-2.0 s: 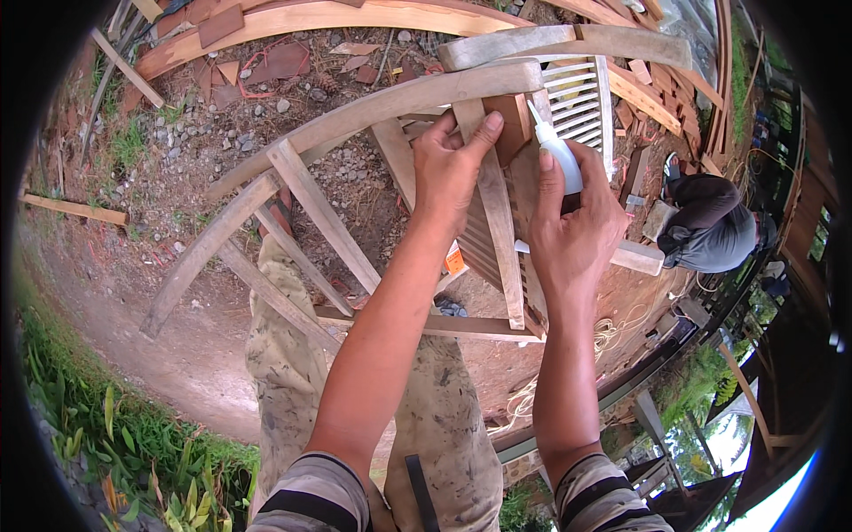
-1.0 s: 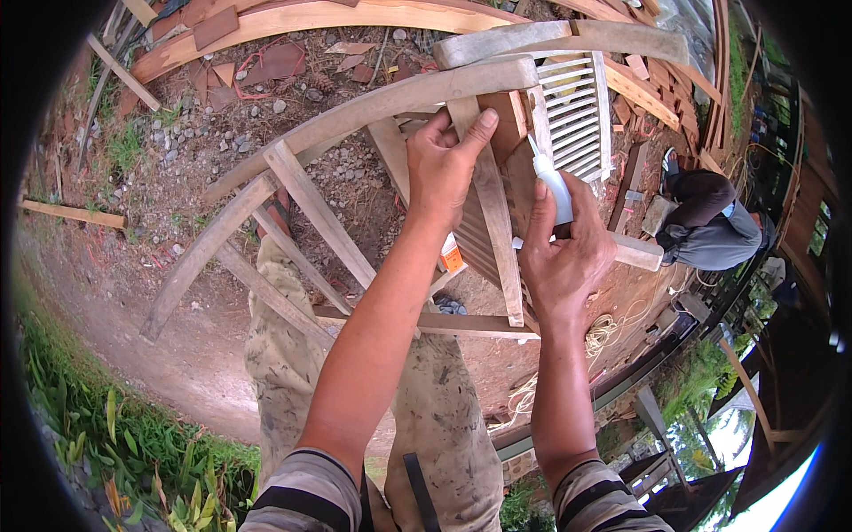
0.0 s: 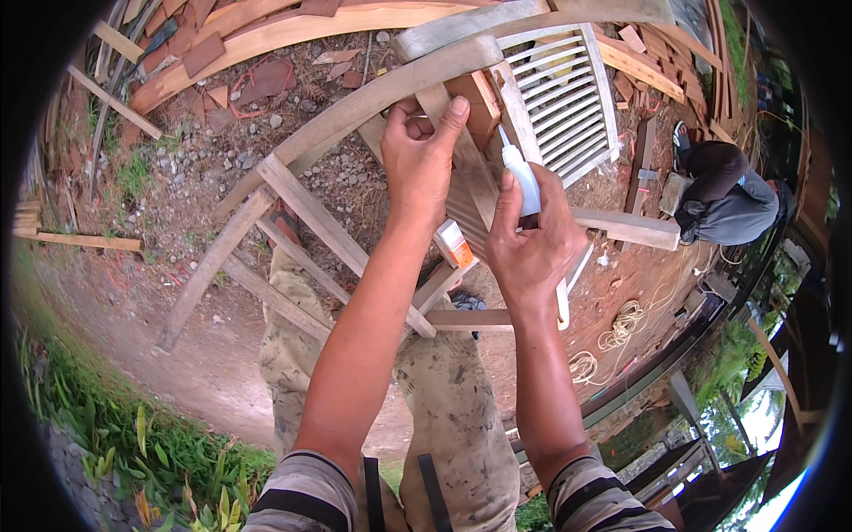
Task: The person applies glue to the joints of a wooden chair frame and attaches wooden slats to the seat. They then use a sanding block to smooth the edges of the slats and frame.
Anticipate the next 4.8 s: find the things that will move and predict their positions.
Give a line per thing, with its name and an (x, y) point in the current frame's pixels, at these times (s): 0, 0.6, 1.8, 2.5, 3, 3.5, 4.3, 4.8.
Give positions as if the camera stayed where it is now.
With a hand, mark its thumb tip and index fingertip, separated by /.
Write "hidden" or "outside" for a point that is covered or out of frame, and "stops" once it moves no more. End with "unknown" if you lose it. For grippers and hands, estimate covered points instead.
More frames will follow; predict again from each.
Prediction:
white glue bottle: (520, 180) (525, 169) (516, 263) (489, 376) (467, 365) (457, 427) (434, 444) (424, 450)
left hand: (464, 98)/(437, 98) (464, 99)/(444, 98) (451, 89)/(423, 88) (422, 337)/(430, 310) (459, 369)/(474, 363) (451, 427)/(463, 421) (425, 444)/(441, 436) (413, 450)/(431, 440)
right hand: (510, 177)/(523, 164) (512, 165)/(524, 154) (507, 266)/(522, 253) (481, 379)/(500, 366) (480, 354)/(492, 346) (412, 321)/(425, 310) (423, 325)/(417, 324) (435, 325)/(434, 327)

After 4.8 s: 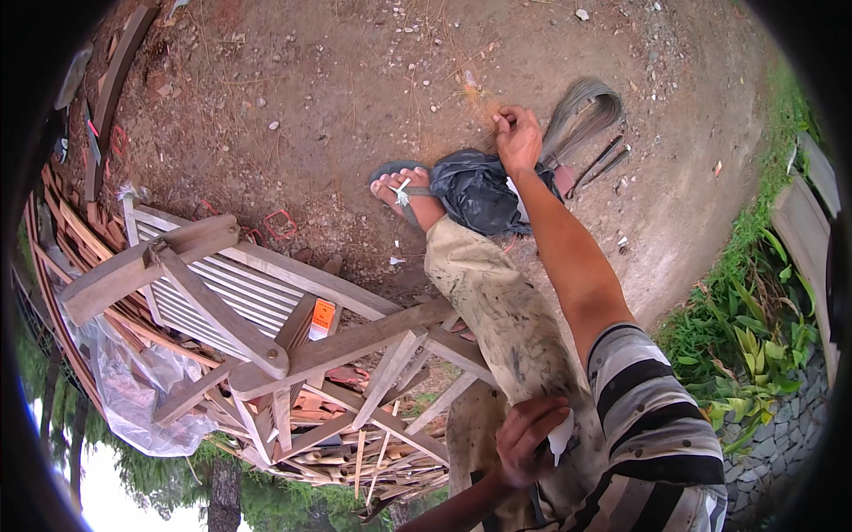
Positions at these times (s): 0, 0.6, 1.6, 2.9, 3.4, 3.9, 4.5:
white glue bottle: (559, 434) (494, 435) (293, 436) (295, 442) (276, 448) (270, 456) (271, 459)
left hand: (571, 424)/(563, 410) (500, 430)/(478, 425) (299, 432)/(294, 437) (298, 439)/(292, 443) (291, 458)/(283, 450) (292, 444)/(278, 446) (295, 443)/(278, 445)
right hand: (497, 116)/(503, 114) (468, 232)/(469, 229) (263, 449)/(262, 451) (266, 460)/(256, 459) (283, 450)/(272, 444) (273, 456)/(264, 455) (273, 458)/(265, 460)

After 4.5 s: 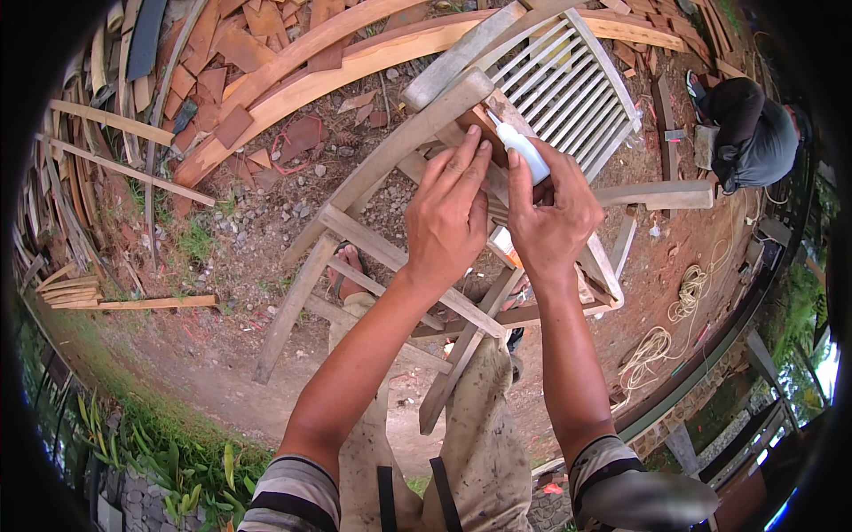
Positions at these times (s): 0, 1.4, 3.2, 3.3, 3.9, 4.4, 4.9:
white glue bottle: (522, 152) (541, 261) (570, 344) (566, 345) (568, 323) (567, 399) (531, 454)
left hand: (476, 186)/(485, 143) (490, 147)/(458, 105) (556, 336)/(564, 324) (556, 341)/(562, 330) (536, 369)/(538, 359) (530, 408)/(537, 395) (480, 451)/(485, 442)
right hand: (518, 156)/(530, 139) (539, 266)/(547, 255) (565, 332)/(571, 325) (562, 336)/(567, 328) (567, 321)/(572, 313) (567, 400)/(571, 385) (532, 454)/(533, 448)

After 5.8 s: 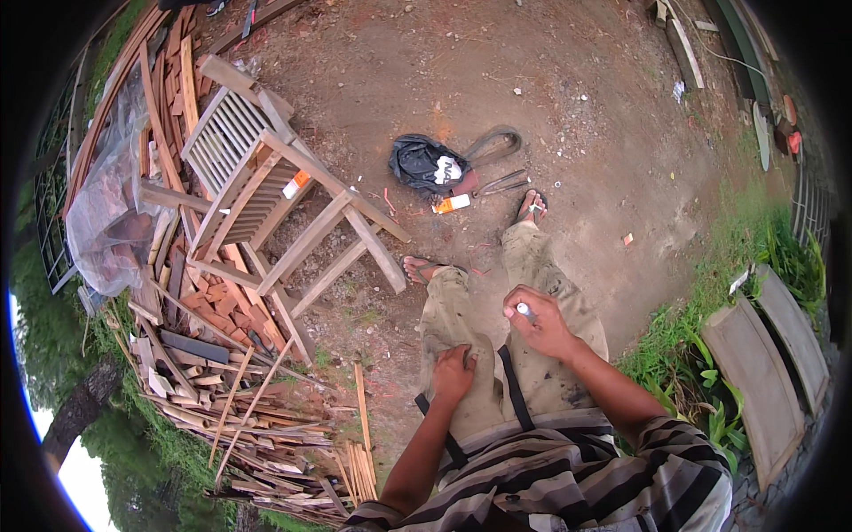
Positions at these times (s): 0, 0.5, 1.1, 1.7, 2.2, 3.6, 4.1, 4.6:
white glue bottle: (523, 310) (616, 262) (647, 241) (634, 119) (538, 43) outside outside outside
left hand: (474, 359)/(468, 347) (550, 367)/(548, 365) (608, 271)/(607, 259) (583, 170)/(582, 170) (530, 130)/(526, 126) outside outside outside
right hand: (507, 311)/(512, 309) (610, 266)/(606, 256) (643, 242)/(639, 226) (626, 118)/(619, 109) (529, 46)/(520, 44) outside outside outside

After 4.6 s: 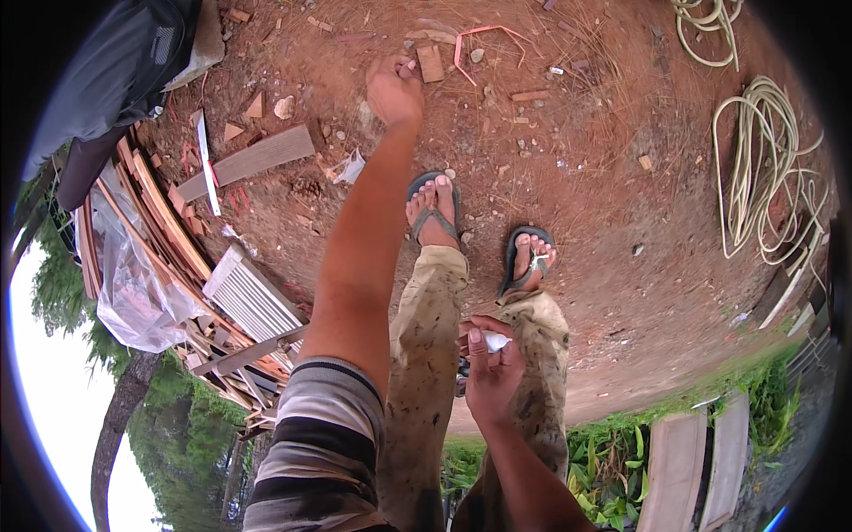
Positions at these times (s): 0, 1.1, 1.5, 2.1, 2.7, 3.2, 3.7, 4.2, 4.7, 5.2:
white glue bottle: (494, 342) (521, 416) (383, 445) (326, 444) (316, 434) (315, 437) (302, 429) (312, 428) stops
left hand: (408, 65)/(404, 62) (408, 400)/(408, 396) (382, 414)/(387, 415) (324, 421)/(327, 421) (322, 417)/(323, 417) (321, 422)/(323, 423) (321, 416)/(324, 413) stops
right hand: (474, 330)/(475, 319) (500, 414)/(506, 399) (383, 438)/(384, 429) (333, 441)/(333, 433) (324, 431)/(324, 424) (323, 435)/(322, 425) (312, 430)/(305, 420) stops

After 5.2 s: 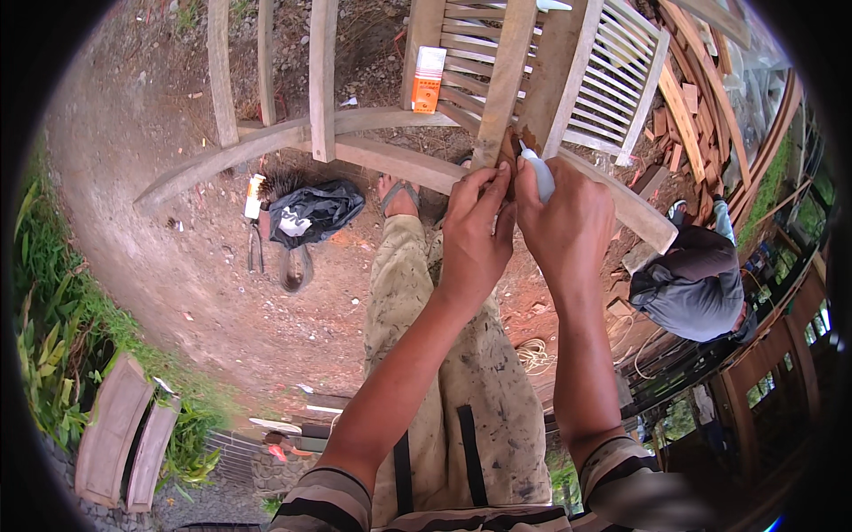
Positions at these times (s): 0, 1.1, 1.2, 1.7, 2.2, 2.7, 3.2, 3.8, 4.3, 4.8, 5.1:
white glue bottle: (539, 176) (540, 187) (541, 186) (561, 216) (557, 222) (540, 196) (542, 197) (562, 239) (578, 224) (569, 318) (519, 366)
small white glue bottle cap: (552, 5) (552, 5) (552, 5) (552, 5) (552, 5) (552, 5) (552, 5) (552, 5) (591, 104) (562, 278) (472, 408)
left hand: (508, 213)/(505, 168) (512, 213)/(507, 163) (513, 212)/(508, 164) (518, 204)/(506, 164) (520, 202)/(506, 163) (517, 204)/(503, 153) (509, 199)/(502, 157) (524, 14)/outside (593, 111)/(571, 72) (529, 268)/(505, 165) (451, 392)/(457, 332)
right hand: (524, 165)/(542, 189) (529, 178)/(546, 198) (528, 175)/(545, 194) (550, 199)/(552, 214) (547, 213)/(548, 220) (532, 183)/(543, 199) (532, 187)/(544, 199) (543, 238)/(552, 232) (560, 228)/(573, 202) (533, 336)/(551, 280) (483, 382)/(499, 336)

